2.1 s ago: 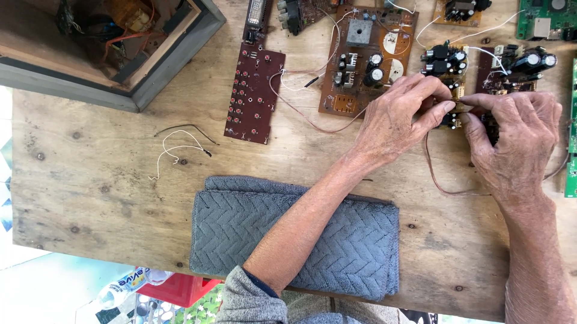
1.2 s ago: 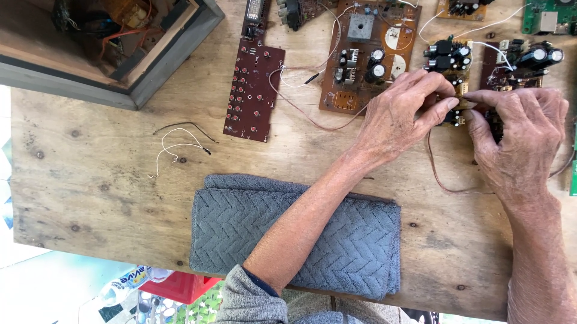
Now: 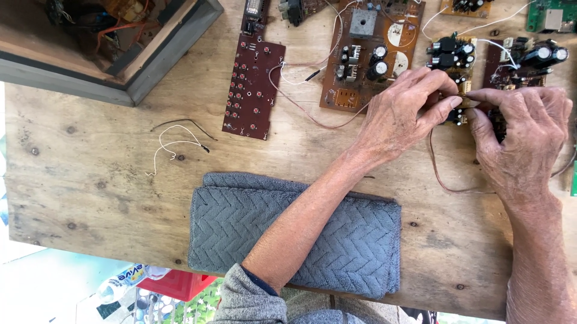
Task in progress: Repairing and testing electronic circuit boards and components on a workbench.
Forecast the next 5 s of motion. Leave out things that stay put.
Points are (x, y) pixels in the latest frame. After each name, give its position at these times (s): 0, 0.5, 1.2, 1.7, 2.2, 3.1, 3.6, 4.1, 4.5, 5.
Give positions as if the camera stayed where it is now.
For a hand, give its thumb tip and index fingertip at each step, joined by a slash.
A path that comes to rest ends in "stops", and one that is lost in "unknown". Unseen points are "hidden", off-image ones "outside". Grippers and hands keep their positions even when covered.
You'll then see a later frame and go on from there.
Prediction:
left hand: (456, 102)/(451, 98) (457, 101)/(451, 94) (448, 92)/(449, 91) (445, 87)/(449, 89) (443, 86)/(449, 88) (443, 87)/(448, 87) (445, 89)/(446, 89) (447, 89)/(446, 91) (447, 92)/(447, 90) (450, 95)/(448, 92)
right hand: (469, 99)/(475, 92) (468, 105)/(474, 94) (474, 106)/(477, 92) (448, 123)/(460, 99) (447, 121)/(450, 99) (453, 117)/(459, 101) (472, 113)/(483, 86) (472, 109)/(479, 90) (466, 111)/(474, 93) (465, 110)/(474, 94)

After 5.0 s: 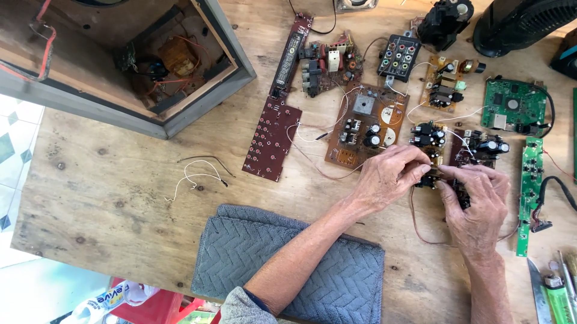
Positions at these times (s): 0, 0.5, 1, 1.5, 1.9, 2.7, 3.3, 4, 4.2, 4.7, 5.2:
left hand: (426, 167)/(425, 165) (427, 169)/(425, 165) (427, 169)/(425, 165) (428, 173)/(428, 167) (429, 173)/(427, 168) (430, 174)/(430, 168) (429, 173)/(431, 165) (428, 171)/(432, 166) (429, 171)/(432, 165) (429, 173)/(432, 165) (439, 190)/(433, 168)

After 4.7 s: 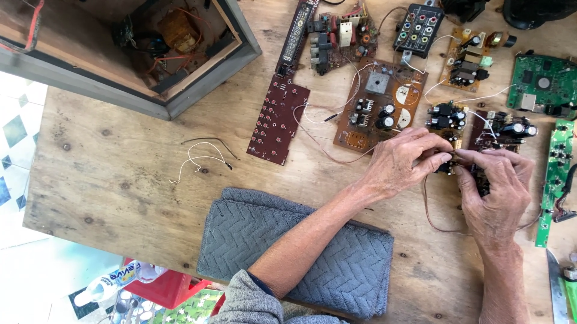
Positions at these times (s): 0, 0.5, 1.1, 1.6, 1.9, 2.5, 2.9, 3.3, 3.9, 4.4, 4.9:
left hand: (446, 156)/(449, 148) (456, 174)/(451, 151) (454, 172)/(451, 150) stops

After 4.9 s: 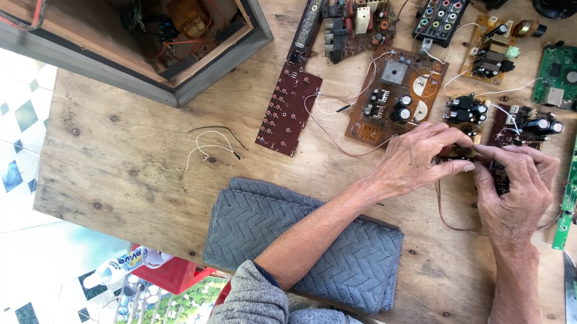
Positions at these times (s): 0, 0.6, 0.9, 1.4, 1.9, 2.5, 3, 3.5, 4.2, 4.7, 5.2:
left hand: (470, 165)/(469, 146) (464, 148)/(470, 143) (462, 144)/(470, 142) (449, 137)/(467, 128) (452, 138)/(467, 121) (455, 141)/(467, 128) (453, 144)/(466, 135) (455, 144)/(466, 136) (457, 150)/(461, 145) (464, 156)/(463, 148) (462, 157)/(461, 148)
right hand: (479, 158)/(482, 150) (490, 153)/(495, 149) (502, 153)/(506, 154) (482, 156)/(487, 147) (483, 157)/(487, 149) (481, 158)/(486, 148) (487, 157)/(490, 151) (488, 159)/(491, 158) (483, 158)/(486, 153) (478, 158)/(475, 152) (479, 159)/(477, 150)

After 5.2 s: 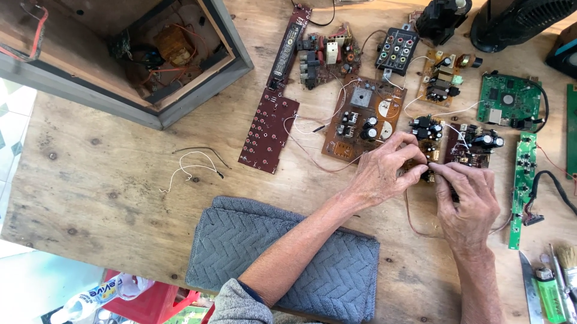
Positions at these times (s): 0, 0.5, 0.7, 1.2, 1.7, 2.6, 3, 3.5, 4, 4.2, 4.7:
left hand: (423, 169)/(421, 161) (422, 169)/(420, 164) (423, 169)/(420, 165) (417, 163)/(423, 158) (411, 157)/(421, 152) stops
right hand: (437, 170)/(434, 163) (432, 171)/(434, 161) (431, 173)/(434, 159) (449, 170)/(451, 160) (473, 167)/(475, 162) (468, 176)/(475, 169) (458, 179)/(460, 168) (455, 179)/(458, 168) (457, 174)/(459, 170) (459, 174)/(459, 170) (461, 171)/(462, 173)

